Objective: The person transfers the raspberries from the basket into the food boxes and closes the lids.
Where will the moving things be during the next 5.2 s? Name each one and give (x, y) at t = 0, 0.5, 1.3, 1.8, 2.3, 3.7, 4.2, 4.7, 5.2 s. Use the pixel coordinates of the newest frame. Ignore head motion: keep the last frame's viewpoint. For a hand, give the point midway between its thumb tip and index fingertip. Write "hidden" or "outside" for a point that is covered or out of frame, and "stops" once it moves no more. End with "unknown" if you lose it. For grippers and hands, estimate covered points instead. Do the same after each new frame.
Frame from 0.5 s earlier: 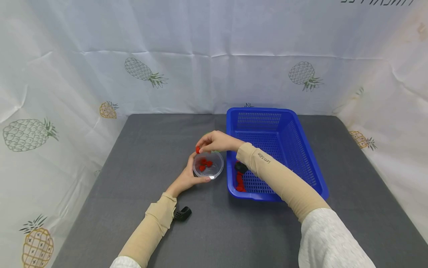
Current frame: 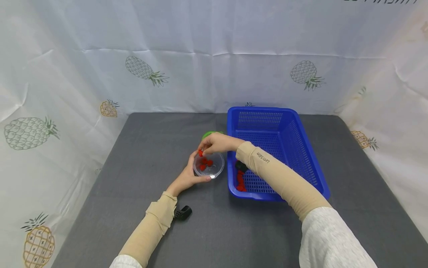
right hand: (199, 154) (199, 152) (198, 149) (203, 144) (218, 137) (241, 159) (240, 163) stops

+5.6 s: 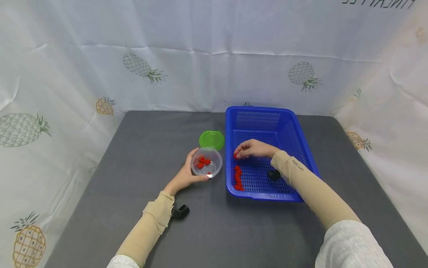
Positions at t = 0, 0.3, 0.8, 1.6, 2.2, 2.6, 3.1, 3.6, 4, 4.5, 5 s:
red raspberry: (236, 156) (235, 154) (236, 146) (223, 136) (208, 138) (200, 147) (200, 156) (201, 160) stops
right hand: (237, 157) (236, 154) (236, 146) (222, 137) (208, 138) (199, 146) (199, 156) (201, 160) (201, 161) (200, 161) (199, 156)

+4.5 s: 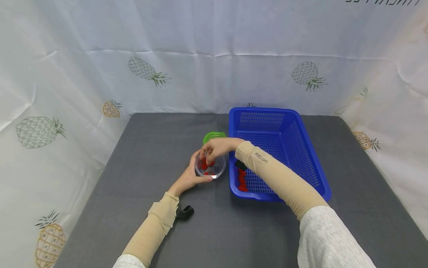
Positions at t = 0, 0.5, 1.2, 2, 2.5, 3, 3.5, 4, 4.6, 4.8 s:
red raspberry: (241, 169) (241, 169) (241, 169) (241, 169) (241, 169) (241, 169) (241, 168) (242, 167) (242, 158) (241, 152)
right hand: (203, 162) (202, 157) (212, 140) (242, 143) (243, 164) (242, 166) (241, 169) (243, 168) (242, 158) (240, 152)

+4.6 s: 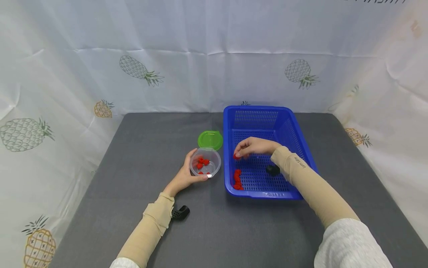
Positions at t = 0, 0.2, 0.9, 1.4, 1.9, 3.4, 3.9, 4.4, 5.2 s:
red raspberry: (237, 156) (235, 151) (217, 136) (201, 147) (195, 154) (197, 164) (198, 164) hidden hidden
right hand: (236, 156) (235, 151) (218, 136) (200, 147) (194, 155) (194, 163) (192, 156) (211, 143) (237, 157)

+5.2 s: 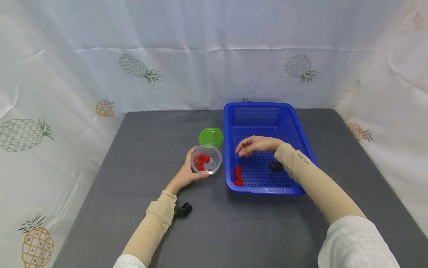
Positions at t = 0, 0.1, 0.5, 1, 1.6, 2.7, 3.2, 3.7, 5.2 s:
red raspberry: (239, 168) (239, 168) (239, 168) (239, 168) (240, 166) (229, 143) (213, 141) (202, 154) (202, 158)
right hand: (239, 155) (239, 158) (239, 167) (241, 169) (241, 168) (229, 144) (212, 142) (201, 154) (201, 147)

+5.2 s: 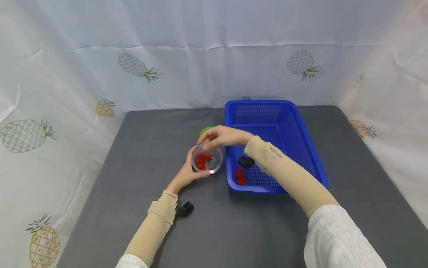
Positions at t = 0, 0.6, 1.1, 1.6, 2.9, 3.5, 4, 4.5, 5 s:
red raspberry: (239, 173) (239, 173) (239, 173) (239, 173) (239, 165) (240, 151) (224, 135) (207, 139) (203, 155)
right hand: (201, 146) (233, 141) (240, 158) (241, 171) (240, 165) (239, 150) (224, 134) (205, 138) (200, 151)

